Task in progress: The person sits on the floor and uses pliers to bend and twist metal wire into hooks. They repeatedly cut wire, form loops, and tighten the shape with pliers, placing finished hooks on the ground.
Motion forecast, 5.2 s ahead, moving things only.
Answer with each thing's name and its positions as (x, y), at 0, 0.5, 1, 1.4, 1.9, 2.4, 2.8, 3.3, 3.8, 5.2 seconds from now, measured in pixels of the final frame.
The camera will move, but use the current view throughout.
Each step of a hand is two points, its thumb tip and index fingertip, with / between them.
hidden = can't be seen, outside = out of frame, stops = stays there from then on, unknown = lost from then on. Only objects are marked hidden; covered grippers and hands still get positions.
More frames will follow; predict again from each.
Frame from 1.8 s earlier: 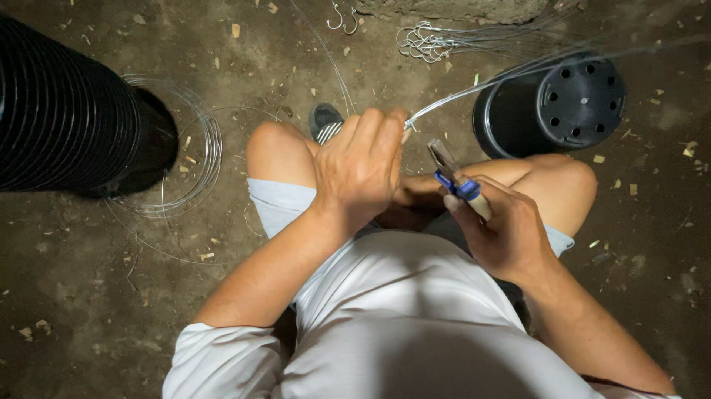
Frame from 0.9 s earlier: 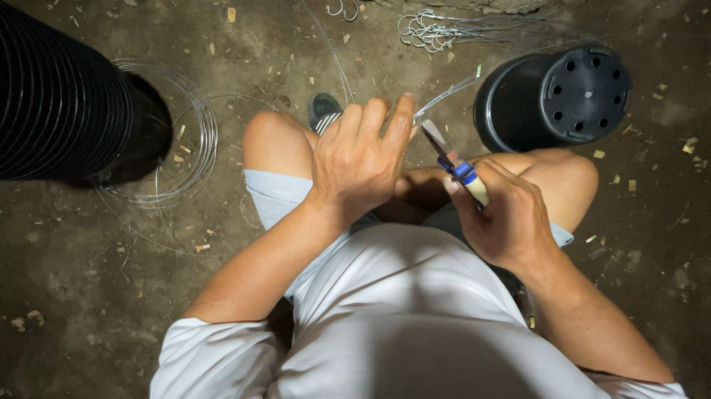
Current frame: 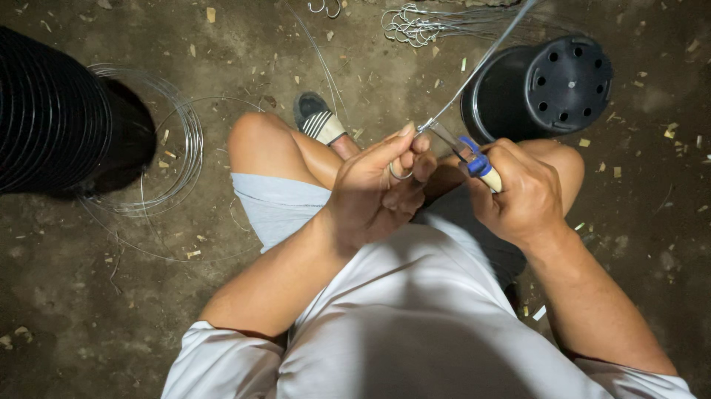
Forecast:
blue and cream handled pliers: (471, 158) (464, 154) (467, 167) (472, 167) (470, 157) (480, 151) (435, 193) (435, 196) (435, 197) (431, 201)
wire hook with long strands: (427, 125) (423, 117) (424, 136) (429, 136) (424, 125) (413, 128) (399, 137) (398, 150) (398, 152) (399, 164)
left hand: (403, 128)/(418, 148) (412, 145)/(410, 97) (417, 152)/(419, 155) (413, 141)/(435, 163) (417, 144)/(411, 125) (400, 137)/(416, 119) (383, 133)/(413, 119) (388, 143)/(417, 131) (387, 144)/(416, 137) (389, 158)/(413, 159)
right hand: (473, 174)/(480, 168) (468, 173)/(476, 160) (472, 184)/(487, 185) (483, 180)/(492, 182) (469, 168)/(474, 154) (476, 171)/(477, 151) (451, 215)/(430, 219) (459, 213)/(427, 220) (465, 215)/(426, 220) (458, 217)/(430, 233)

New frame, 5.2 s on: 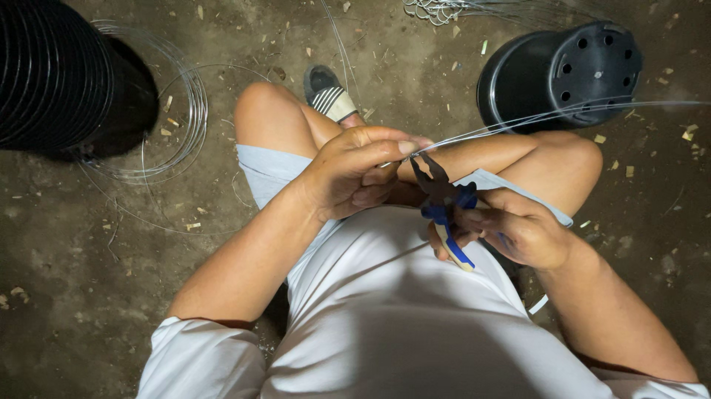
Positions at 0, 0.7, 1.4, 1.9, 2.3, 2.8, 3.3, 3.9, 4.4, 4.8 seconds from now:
blue and cream handled pliers: (444, 194) (464, 186) (503, 158) (566, 88) (567, 77) (535, 113) (498, 165) (551, 89) (547, 90) (557, 97)
wire hook with long strands: (416, 153) (425, 138) (436, 129) (439, 134) (451, 136) (439, 121) (441, 129) (448, 138) (444, 131) (450, 141)
left hand: (405, 146)/(430, 149) (413, 150)/(434, 117) (426, 141)/(429, 117) (433, 147)/(439, 126) (443, 153)/(455, 132) (428, 136)/(440, 118) (426, 142)/(442, 125) (439, 150)/(451, 145) (435, 143)/(444, 143) (434, 158)/(448, 135)
right hand: (472, 213)/(441, 227) (492, 208)/(479, 219) (490, 188)/(481, 172) (493, 108)/(525, 129) (501, 103)/(532, 114) (519, 140)/(491, 137) (470, 194)/(474, 176) (482, 112)/(501, 108) (486, 118)/(507, 137) (501, 113)/(520, 112)

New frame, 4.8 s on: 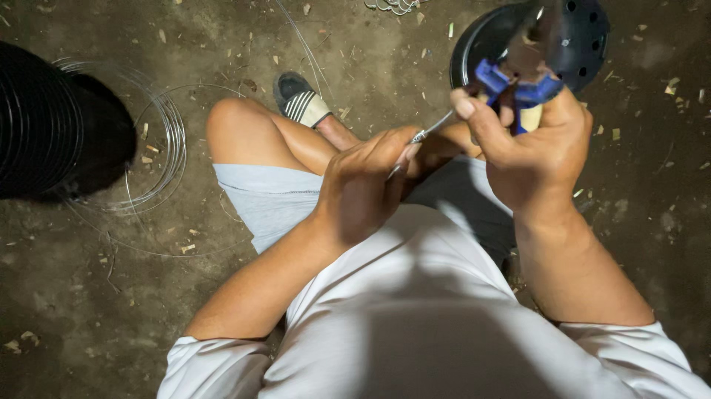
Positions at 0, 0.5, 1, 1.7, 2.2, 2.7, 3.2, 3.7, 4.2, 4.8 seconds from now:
blue and cream handled pliers: (520, 78) (504, 37) (452, 182) (440, 194) (444, 200) (442, 201) (438, 201) stops
wire hook with long strands: (420, 135) (426, 146) (407, 127) (410, 143) (411, 152) (410, 156) (406, 161) (401, 163) stops
left hand: (407, 155)/(416, 130) (410, 165)/(424, 142) (396, 138)/(406, 119) (372, 174)/(412, 128) (376, 181)/(408, 143) (372, 187)/(412, 143) (371, 191)/(402, 152) (368, 191)/(398, 152) (365, 187)/(394, 150) (374, 176)/(397, 152)
right hand: (467, 101)/(486, 97) (465, 69)/(495, 79) (469, 212)/(440, 199) (481, 212)/(432, 208) (482, 213)/(440, 213) (476, 206)/(433, 200) (472, 213)/(439, 215) (464, 216)/(450, 230) (463, 215)/(443, 220) (467, 207)/(428, 217)

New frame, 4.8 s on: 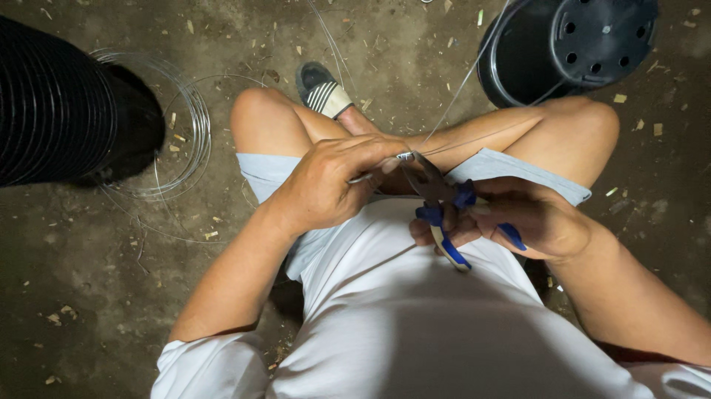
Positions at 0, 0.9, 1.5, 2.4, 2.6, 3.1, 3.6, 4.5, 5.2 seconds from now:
blue and cream handled pliers: (443, 199) (445, 202) (445, 199) (533, 70) (496, 77) (447, 159) (424, 181) (434, 197) (438, 199)
wire hook with long strands: (405, 156) (406, 164) (406, 162) (427, 117) (407, 120) (366, 119) (376, 132) (383, 157) (389, 162)
left hand: (382, 172)/(405, 148) (382, 184)/(401, 153) (374, 181)/(402, 152) (412, 128)/(428, 119) (419, 133)/(427, 127) (367, 135)/(390, 144) (369, 150)/(374, 151) (363, 184)/(366, 178) (374, 187)/(372, 185)
right hand: (478, 206)/(438, 215) (473, 207)/(443, 224) (477, 208)/(453, 213) (472, 83)/(496, 94) (444, 92)/(465, 80) (450, 183)/(415, 164) (454, 210)/(419, 199) (472, 202)/(438, 217) (471, 205)/(451, 227)

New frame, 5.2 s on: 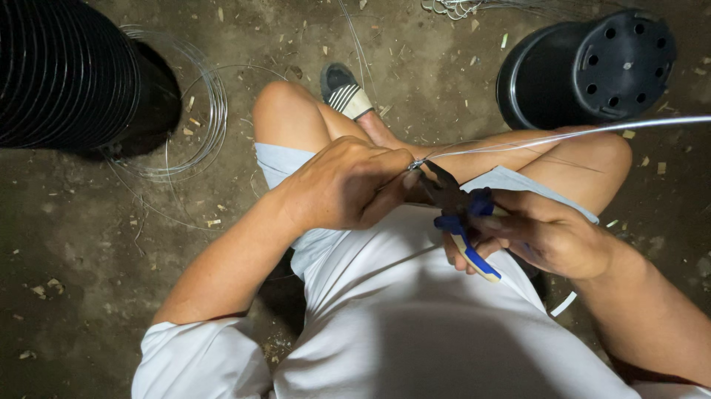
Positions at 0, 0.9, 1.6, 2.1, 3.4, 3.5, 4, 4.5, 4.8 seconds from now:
blue and cream handled pliers: (459, 206) (495, 162) (534, 145) (513, 157) (506, 155) (506, 155) (507, 158) (500, 161) (502, 163)
wire hook with long strands: (417, 164) (432, 108) (491, 111) (488, 110) (472, 108) (473, 109) (467, 107) (471, 117) (466, 115)
left hand: (398, 188)/(398, 185) (424, 127)/(433, 129) (480, 127)/(492, 94) (476, 129)/(492, 92) (463, 123)/(460, 105) (464, 124)/(460, 115) (459, 123)/(460, 110) (450, 137)/(454, 122) (447, 134)/(453, 113)
right hand: (492, 215)/(469, 235) (478, 187)/(493, 178) (509, 156)/(509, 152) (501, 176)/(504, 163) (498, 175)/(504, 157) (503, 178)/(508, 166) (495, 175)/(503, 167) stops

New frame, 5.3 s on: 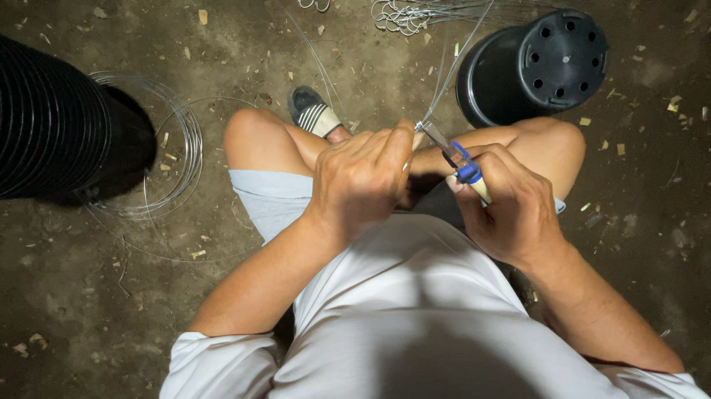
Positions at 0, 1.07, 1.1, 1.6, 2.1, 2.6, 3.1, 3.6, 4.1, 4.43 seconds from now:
wire hook with long strands: (420, 126) (422, 125) (421, 126) (424, 131) (430, 136) (433, 138) (429, 134) (433, 137) (424, 138) (421, 136)
left hand: (406, 147)/(405, 130) (415, 146)/(409, 120) (415, 145)/(409, 124) (419, 140)/(431, 151) (415, 143)/(432, 163) (421, 150)/(441, 159) (419, 148)/(436, 154) (417, 149)/(438, 169) (422, 153)/(407, 140) (417, 147)/(416, 149)
right hand: (456, 179)/(462, 170) (464, 179)/(471, 164) (465, 179)/(471, 163) (470, 177)/(473, 168) (473, 175)/(477, 166) (465, 177)/(468, 170) (461, 188)/(462, 176) (459, 185)/(467, 173) (463, 178)/(471, 168) (457, 179)/(464, 168)

